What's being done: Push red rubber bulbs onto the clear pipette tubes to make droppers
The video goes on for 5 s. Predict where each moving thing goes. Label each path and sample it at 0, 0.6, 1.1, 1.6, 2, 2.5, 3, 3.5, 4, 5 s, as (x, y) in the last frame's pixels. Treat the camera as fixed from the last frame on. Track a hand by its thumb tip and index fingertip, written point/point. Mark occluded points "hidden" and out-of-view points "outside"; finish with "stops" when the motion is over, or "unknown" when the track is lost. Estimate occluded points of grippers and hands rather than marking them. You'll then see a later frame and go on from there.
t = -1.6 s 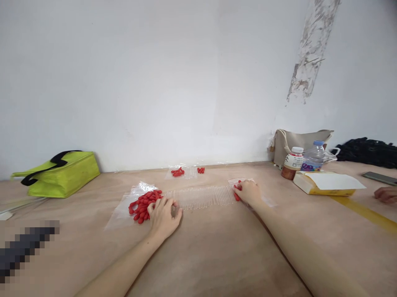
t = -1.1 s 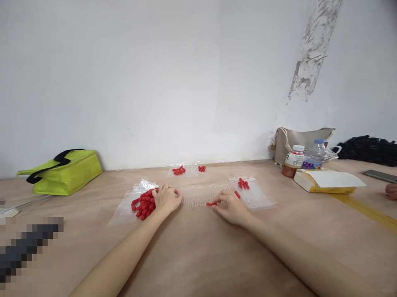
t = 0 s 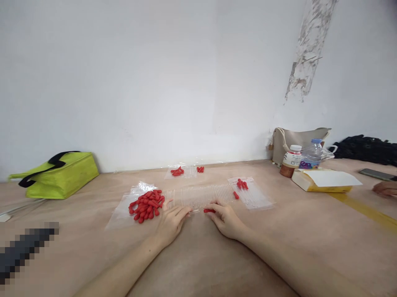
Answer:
red rubber bulb: (209, 211) (209, 212) (210, 216) (210, 219) (210, 219) (213, 215) (215, 202) (237, 175) (236, 179) (235, 184)
clear pipette tube: (191, 213) (196, 214) (200, 216) (201, 219) (200, 219) (200, 218) (203, 212) (224, 198) (239, 189) hidden
left hand: (186, 213)/(192, 212) (191, 215)/(198, 214) (193, 216)/(201, 216) (196, 220)/(202, 219) (199, 219)/(203, 221) (194, 219)/(196, 221) (197, 225)/(201, 217) (194, 221)/(199, 221) (194, 220)/(198, 222) (183, 191)/(178, 192)
right hand: (210, 213)/(203, 212) (209, 215)/(202, 215) (208, 218)/(204, 220) (207, 222)/(205, 222) (206, 222)/(201, 220) (209, 220)/(210, 219) (211, 206)/(210, 198) (237, 179)/(236, 176) (235, 183)/(236, 182) (236, 192)/(240, 194)

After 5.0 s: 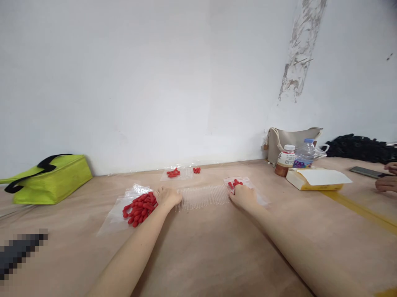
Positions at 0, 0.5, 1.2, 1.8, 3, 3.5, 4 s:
red rubber bulb: hidden hidden (202, 216) (203, 219) (207, 214) (216, 185) (232, 179)
clear pipette tube: (179, 202) (184, 202) (191, 216) (194, 218) (195, 216) (210, 204) hidden
left hand: (178, 193)/(173, 194) (183, 202)/(183, 205) (188, 218)/(192, 217) (187, 220)/(195, 218) (188, 219)/(192, 217) (193, 224)/(197, 219) (191, 223)/(196, 220)
right hand: (231, 192)/(235, 194) (230, 185)/(233, 189) (202, 217)/(195, 215) (203, 220)/(197, 221) (204, 217)/(203, 216) (212, 187)/(214, 187) (232, 181)/(233, 181)

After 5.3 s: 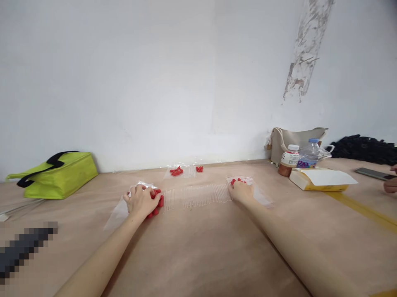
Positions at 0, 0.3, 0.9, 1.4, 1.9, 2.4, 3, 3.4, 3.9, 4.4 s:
red rubber bulb: hidden hidden (194, 210) (194, 213) (195, 219) (193, 220) (192, 222) (198, 209) (238, 181) (235, 181)
clear pipette tube: hidden (222, 186) (208, 207) (204, 213) (204, 218) (204, 219) (203, 220) (209, 211) hidden hidden
left hand: (159, 193)/(154, 197) (158, 194)/(154, 197) (193, 215)/(197, 208) (195, 215)/(199, 215) (197, 220)/(201, 225) (197, 221)/(198, 226) (197, 222)/(198, 228) (193, 224)/(194, 207) (192, 224)/(195, 222) (192, 224)/(195, 222)
right hand: (231, 185)/(234, 190) (225, 187)/(228, 191) (214, 211)/(210, 213) (212, 215)/(208, 217) (211, 216)/(205, 218) (209, 219)/(207, 223) (206, 220)/(205, 224) (215, 213)/(214, 216) (241, 186)/(241, 187) (233, 187)/(235, 192)

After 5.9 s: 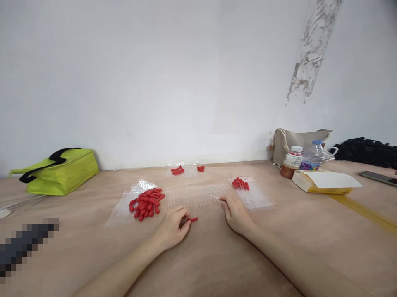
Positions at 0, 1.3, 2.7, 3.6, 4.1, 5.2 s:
red rubber bulb: (193, 219) (196, 219) (194, 217) (233, 183) stops
clear pipette tube: (217, 199) (205, 217) (204, 219) (237, 193) (236, 193) hidden
left hand: (190, 219)/(190, 223) (196, 218)/(199, 223) (190, 218)/(196, 209) (188, 221)/(191, 219) (189, 220)/(191, 219) (157, 200)/(157, 204)
right hand: (224, 202)/(219, 201) (212, 217)/(206, 218) (210, 218)/(209, 222) (233, 185)/(237, 189) (232, 186)/(234, 191) (221, 204)/(216, 199)

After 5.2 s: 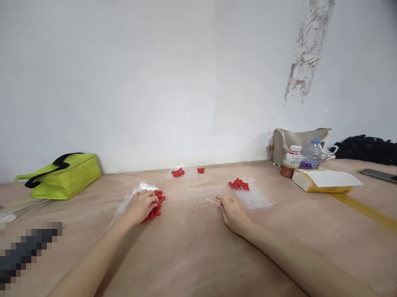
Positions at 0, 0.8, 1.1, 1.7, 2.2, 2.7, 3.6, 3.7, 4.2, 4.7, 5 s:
red rubber bulb: hidden (163, 198) (196, 218) (195, 216) (197, 221) (195, 222) (194, 220) (194, 220) (237, 175) (245, 184) (245, 184)
clear pipette tube: (213, 201) (214, 203) (212, 207) (206, 216) (205, 219) (205, 222) (206, 220) (205, 219) (243, 186) (250, 193) (250, 194)
left hand: (158, 202)/(157, 206) (163, 195)/(163, 200) (196, 219)/(200, 215) (197, 218)/(200, 220) (199, 222)/(201, 226) (199, 224)/(200, 227) (197, 224)/(199, 222) (196, 223)/(199, 222) (192, 221)/(196, 211) (192, 222)/(195, 225) (192, 222)/(195, 226)
right hand: (221, 205)/(216, 200) (221, 207)/(216, 206) (218, 210)/(216, 212) (213, 217)/(209, 219) (213, 217)/(207, 219) (210, 221)/(211, 226) (213, 220)/(210, 220) (213, 219)/(209, 219) (244, 187)/(243, 187) (248, 192)/(249, 191) (248, 191)/(248, 190)

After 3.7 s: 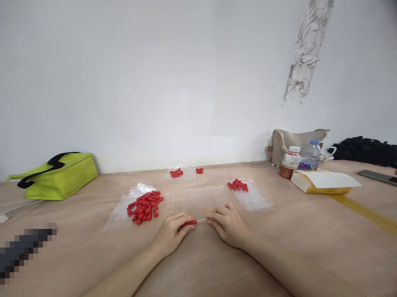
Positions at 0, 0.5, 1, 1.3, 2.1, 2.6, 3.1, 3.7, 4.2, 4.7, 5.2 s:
red rubber bulb: (191, 222) (236, 176) (244, 185) stops
clear pipette tube: (203, 220) (242, 187) (249, 194) (249, 195) hidden hidden hidden hidden hidden hidden hidden
red rubber bulb: hidden hidden hidden hidden hidden (159, 196) (175, 209) (183, 219) (188, 217) (191, 222) (190, 226)
clear pipette tube: hidden hidden hidden hidden hidden (216, 197) (208, 203) (201, 216) (200, 217) (200, 221) (200, 224)
left hand: (193, 225)/(197, 223) (189, 223)/(193, 213) (190, 224)/(192, 227) (190, 224)/(192, 228) (159, 198)/(157, 202) (163, 197)/(162, 198) (175, 202)/(177, 201) (191, 220)/(187, 216) (192, 220)/(195, 219) (193, 222)/(197, 227) (195, 226)/(196, 232)
right hand: (211, 221)/(207, 221) (243, 189)/(242, 188) (246, 193)/(247, 192) (247, 192)/(247, 191) (226, 194)/(228, 194) (222, 201)/(219, 201) (214, 208)/(211, 211) (208, 220)/(204, 221) (209, 221)/(204, 221) (208, 221)/(201, 222) (208, 223)/(205, 227)

